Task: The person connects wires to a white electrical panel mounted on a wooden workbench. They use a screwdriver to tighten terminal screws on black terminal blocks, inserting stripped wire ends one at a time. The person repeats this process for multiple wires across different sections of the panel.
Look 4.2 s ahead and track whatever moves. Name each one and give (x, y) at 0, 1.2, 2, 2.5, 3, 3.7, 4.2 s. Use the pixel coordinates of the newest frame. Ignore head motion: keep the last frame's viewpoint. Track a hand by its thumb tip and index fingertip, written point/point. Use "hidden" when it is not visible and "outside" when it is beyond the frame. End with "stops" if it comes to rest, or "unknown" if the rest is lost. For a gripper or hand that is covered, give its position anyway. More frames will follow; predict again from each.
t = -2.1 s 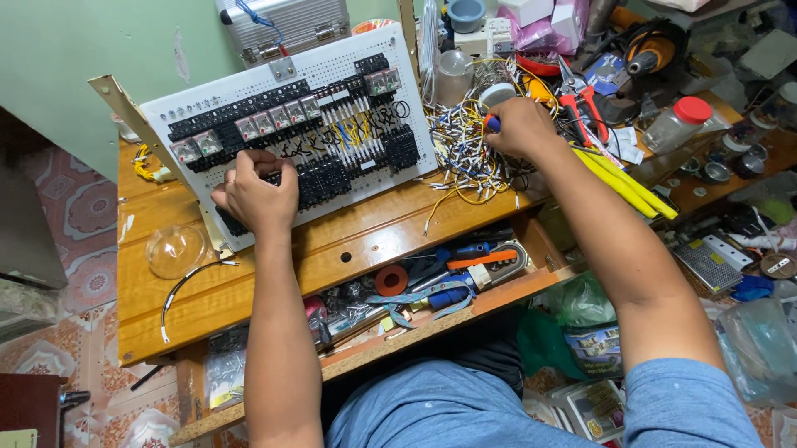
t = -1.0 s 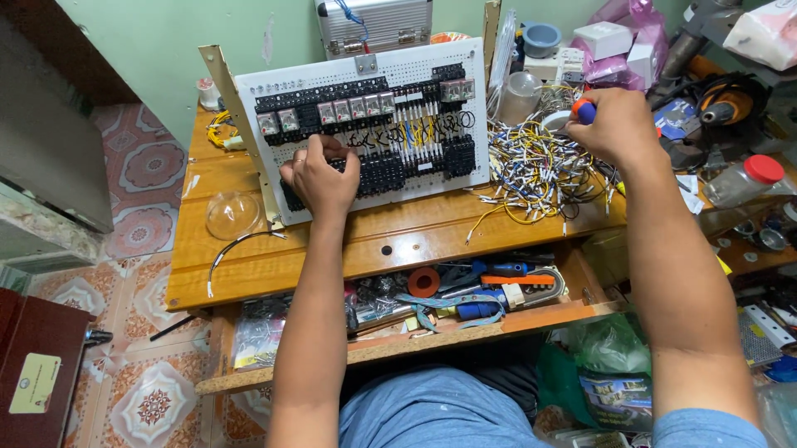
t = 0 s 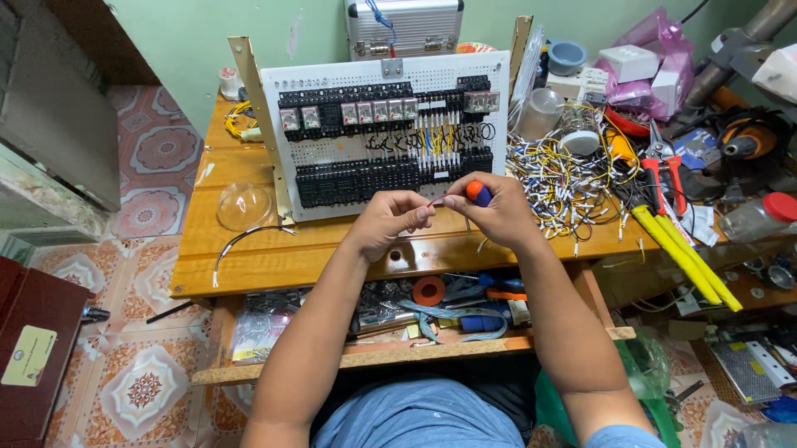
short black wire with white ends: (433, 203) (437, 219) (440, 210) (439, 208) (434, 206) (433, 217) (433, 220)
left hand: (431, 212)/(435, 209) (442, 227)/(440, 217) (442, 211)/(443, 217) (436, 209)/(440, 214) (431, 204)/(432, 216) (431, 211)/(429, 223) (433, 211)/(432, 224)
right hand: (446, 202)/(447, 195) (437, 215)/(442, 216) (444, 194)/(447, 201) (445, 192)/(451, 207) (443, 196)/(444, 193) (440, 208)/(440, 199) (439, 209)/(440, 200)

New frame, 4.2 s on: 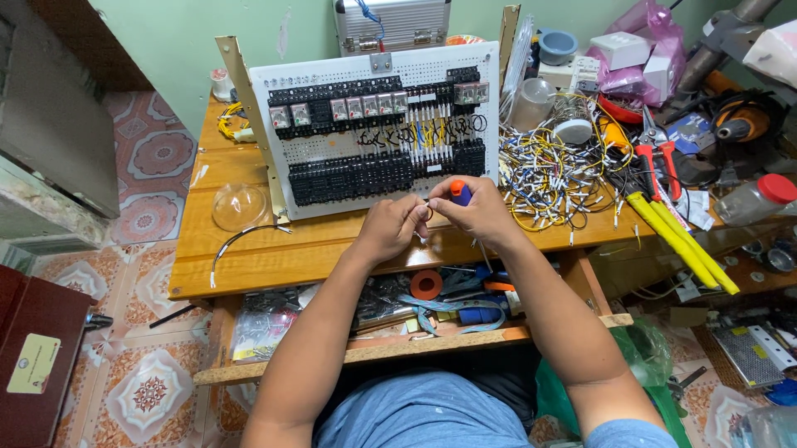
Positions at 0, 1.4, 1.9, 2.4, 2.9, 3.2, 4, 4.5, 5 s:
short black wire with white ends: (426, 215) (423, 202) (425, 206) (426, 203) (429, 217) (427, 216) (427, 209) (424, 208) (423, 199)
left hand: (427, 207)/(426, 220) (419, 196)/(423, 191) (425, 206)/(426, 201) (423, 206)/(424, 199) (429, 209)/(436, 215) (428, 209)/(432, 207) (427, 209)/(429, 201) (425, 210)/(426, 201) (425, 200)/(423, 192)

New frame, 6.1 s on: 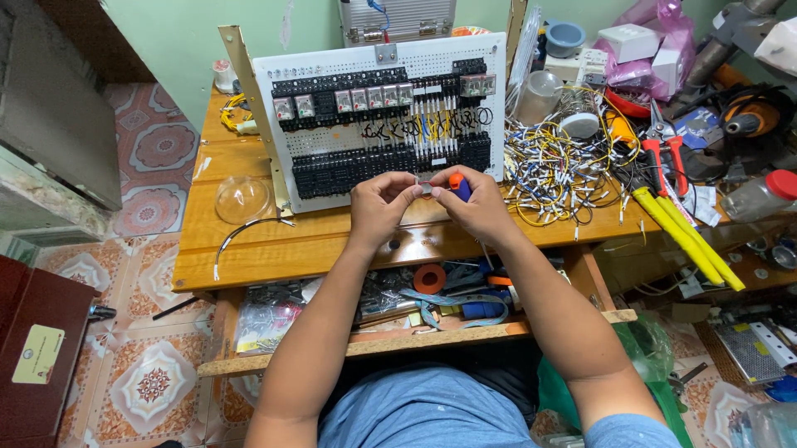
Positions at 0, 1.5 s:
short black wire with white ends: (425, 187) (350, 137)
left hand: (422, 187)/(418, 178) (345, 139)/(341, 135)

